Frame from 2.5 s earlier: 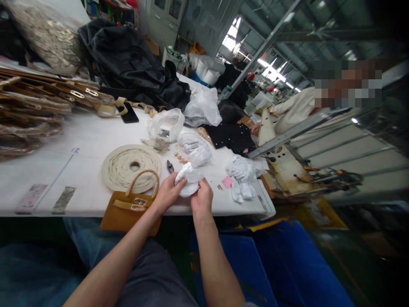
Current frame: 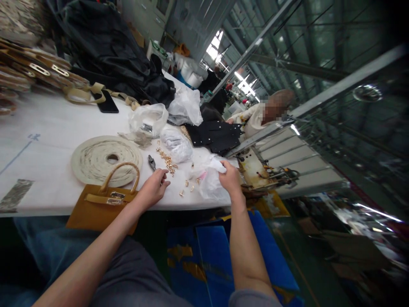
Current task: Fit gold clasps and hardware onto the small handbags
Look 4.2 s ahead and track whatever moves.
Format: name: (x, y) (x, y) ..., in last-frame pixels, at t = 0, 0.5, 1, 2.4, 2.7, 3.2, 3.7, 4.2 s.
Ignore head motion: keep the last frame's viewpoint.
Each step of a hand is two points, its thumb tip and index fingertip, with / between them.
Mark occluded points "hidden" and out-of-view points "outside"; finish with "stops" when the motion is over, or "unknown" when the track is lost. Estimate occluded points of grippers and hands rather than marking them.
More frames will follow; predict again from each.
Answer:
white wrapping tissue: (213, 179) (217, 173) (221, 178) (225, 189) (229, 191) (223, 181) (177, 180) (172, 180)
left hand: (169, 181)/(171, 174) (168, 181)/(171, 175) (170, 180)/(173, 174) (172, 181)/(174, 174) (173, 181)/(175, 174) (177, 183)/(176, 174) (171, 182)/(169, 184) (169, 176)/(166, 182)
right hand: (221, 171)/(218, 164) (231, 162)/(231, 161) (228, 171)/(233, 169) (223, 176)/(222, 184) (216, 183)/(216, 185) (224, 170)/(223, 173) (178, 172)/(179, 168) (179, 176)/(175, 170)

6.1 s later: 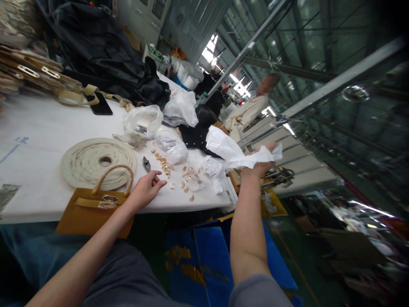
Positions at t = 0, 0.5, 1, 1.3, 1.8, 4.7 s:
white wrapping tissue: hidden (226, 152) (223, 180) (222, 195) (213, 186) (138, 209)
left hand: (166, 180)/(164, 174) (167, 179)/(165, 175) (166, 180)/(165, 176) (165, 180)/(164, 176) (164, 181)/(164, 177) (117, 162)/(129, 170)

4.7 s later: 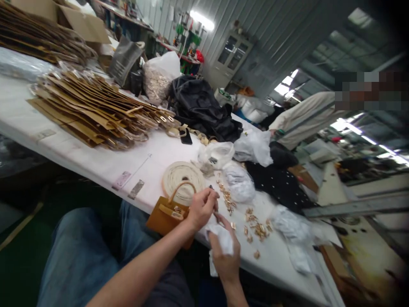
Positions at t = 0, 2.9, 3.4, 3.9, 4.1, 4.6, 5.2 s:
mustard leather handbag: (169, 218) hidden (174, 197) (165, 209) (174, 212) (173, 219) (167, 217)
small gold clasp: hidden hidden (293, 271) (276, 250) (263, 238) (204, 183) (186, 189)

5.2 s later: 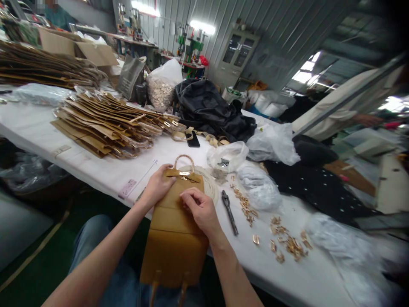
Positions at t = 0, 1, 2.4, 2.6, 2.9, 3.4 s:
mustard leather handbag: (176, 229) hidden (166, 240) (177, 239) (176, 237) (175, 233)
small gold clasp: (182, 197) (161, 188) (160, 178) (161, 178) (163, 178) (166, 178)
right hand: (184, 195)/(180, 199) (166, 188)/(169, 182) (164, 175)/(160, 175) (166, 178)/(164, 182) unknown

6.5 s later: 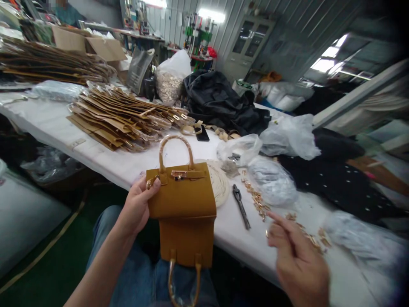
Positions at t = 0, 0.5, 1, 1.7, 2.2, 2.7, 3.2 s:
mustard leather handbag: (184, 207) (173, 221) (181, 230) (198, 230) (202, 218) (204, 215) (203, 215)
small gold clasp: (150, 183) (154, 182) (161, 181) (174, 184) hidden hidden hidden
small gold clasp: (268, 233) (247, 208) (221, 179) (234, 172) (220, 175) (222, 172) (221, 175)
left hand: (163, 180)/(165, 173) (155, 189)/(152, 177) (176, 194)/(162, 159) (184, 193)/(180, 180) (183, 182)/(178, 175) (191, 181)/(181, 170) (189, 183)/(180, 172)
right hand: (272, 232)/(267, 215) (187, 196)/(185, 165) (218, 184)/(222, 164) (236, 184)/(241, 164) (226, 170)/(222, 169) (226, 172)/(221, 168) (224, 176)/(220, 172)

